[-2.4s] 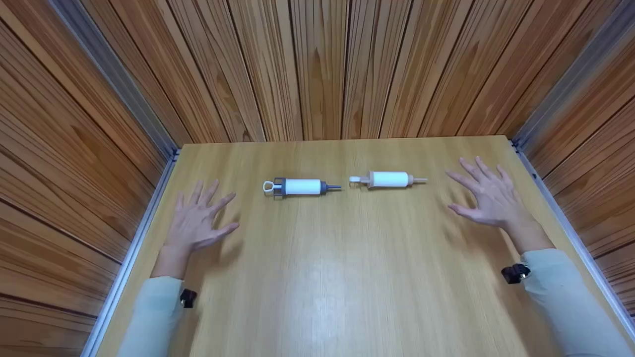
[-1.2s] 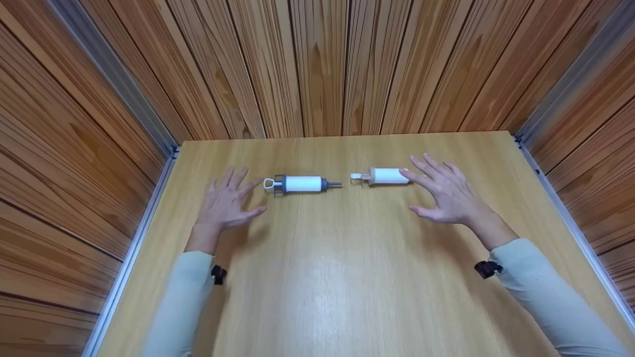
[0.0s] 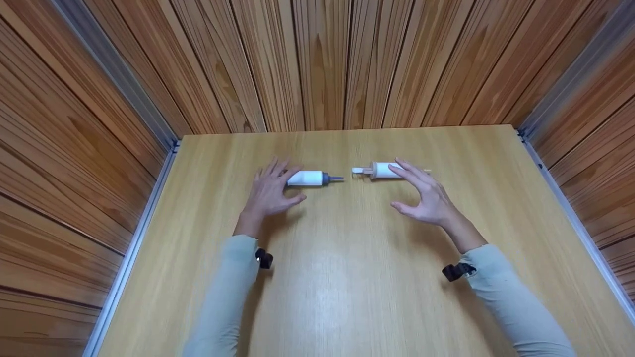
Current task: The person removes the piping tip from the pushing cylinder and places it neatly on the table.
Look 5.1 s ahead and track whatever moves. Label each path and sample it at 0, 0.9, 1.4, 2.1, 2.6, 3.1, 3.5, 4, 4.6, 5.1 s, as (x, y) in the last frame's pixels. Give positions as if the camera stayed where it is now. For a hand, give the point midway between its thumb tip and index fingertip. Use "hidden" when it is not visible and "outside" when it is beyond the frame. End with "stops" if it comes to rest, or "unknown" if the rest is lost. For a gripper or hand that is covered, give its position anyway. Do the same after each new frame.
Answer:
white piping cylinder with gray plunger end: (301, 178) (301, 178) (301, 185) (300, 185) (299, 184) (302, 184) (305, 183) (310, 189) (317, 194) (322, 200)
gray piping tip with screw collar: (330, 178) (330, 178) (330, 180) (329, 179) (328, 180) (334, 181) (338, 180) (346, 184) (354, 187) (363, 196)
left hand: (307, 182) (313, 187) (309, 189) (305, 186) (302, 186) (306, 186) (309, 187) (316, 191) (322, 196) (328, 202)
right hand: (396, 186) (392, 188) (393, 186) (396, 181) (394, 185) (389, 184) (389, 182) (383, 188) (384, 190) (382, 194)

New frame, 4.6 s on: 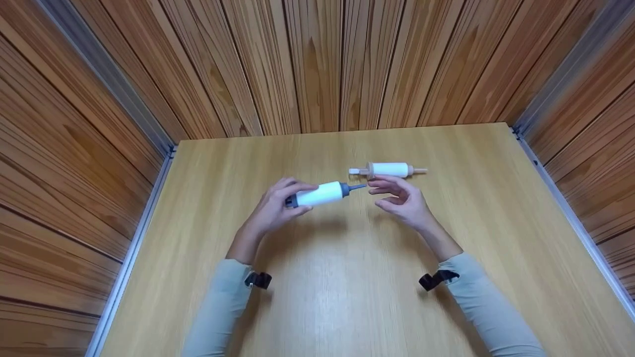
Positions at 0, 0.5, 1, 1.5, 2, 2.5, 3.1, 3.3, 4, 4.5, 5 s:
white piping cylinder with gray plunger end: (314, 196) (319, 202) (328, 205) (335, 208) (338, 211) (340, 213) stops
gray piping tip with screw collar: (350, 188) (360, 197) (370, 203) (379, 206) (382, 208) (383, 210) (383, 210) (383, 212) stops
left hand: (319, 198) (325, 204) (334, 207) (340, 210) (344, 214) (346, 216) (347, 217) stops
right hand: (380, 190) (379, 195) (375, 201) (374, 207) (376, 210) (377, 210) (378, 212) (379, 214) stops

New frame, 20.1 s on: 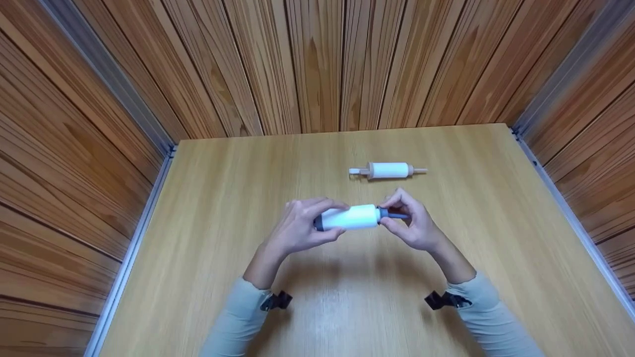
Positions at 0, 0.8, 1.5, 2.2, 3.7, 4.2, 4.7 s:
white piping cylinder with gray plunger end: (342, 217) (343, 217) (341, 217) (336, 207) (319, 201) (315, 205) (314, 206)
left hand: (350, 220) (351, 219) (349, 219) (343, 208) (325, 203) (321, 207) (320, 208)
right hand: (387, 215) (390, 212) (394, 212) (402, 209) stops

